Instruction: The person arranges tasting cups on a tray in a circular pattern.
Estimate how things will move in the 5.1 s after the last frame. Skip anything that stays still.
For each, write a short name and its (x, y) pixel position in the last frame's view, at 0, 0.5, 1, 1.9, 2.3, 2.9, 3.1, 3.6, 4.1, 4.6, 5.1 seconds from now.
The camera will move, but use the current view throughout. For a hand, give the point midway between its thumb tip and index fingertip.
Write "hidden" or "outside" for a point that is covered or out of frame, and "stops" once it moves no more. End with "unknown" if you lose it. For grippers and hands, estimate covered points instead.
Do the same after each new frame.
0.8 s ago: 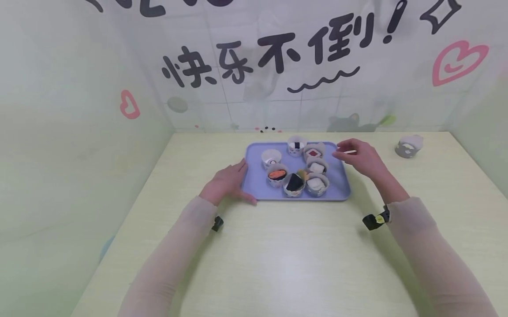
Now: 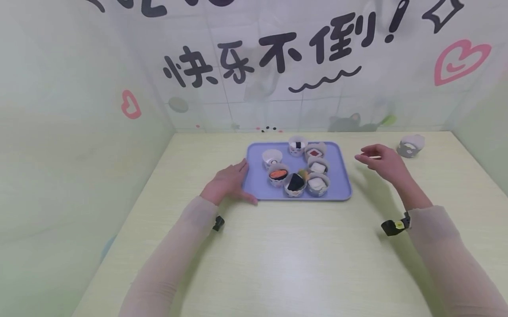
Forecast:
small paper tasting cup with pale food: (411, 146) (411, 146) (411, 146) (411, 146) (411, 146) (411, 146) (411, 146) (410, 145) (405, 147) (396, 145) (380, 141)
right hand: (350, 153) (360, 156) (367, 158) (399, 142) (407, 139) (408, 140) (408, 141) (403, 144) (400, 145) (390, 141) (375, 137)

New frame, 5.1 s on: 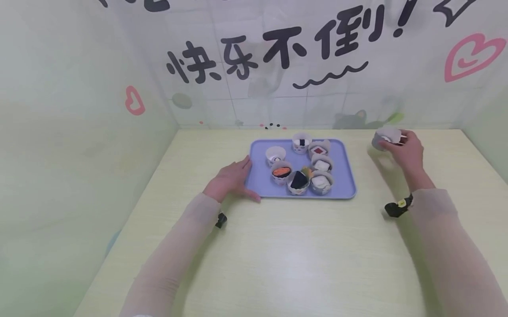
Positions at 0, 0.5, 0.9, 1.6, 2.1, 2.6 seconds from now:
small paper tasting cup with pale food: (387, 139) (367, 136) (348, 135) (311, 136) (297, 140) hidden
right hand: (381, 135) (361, 133) (341, 132) (303, 133) (289, 139) unknown

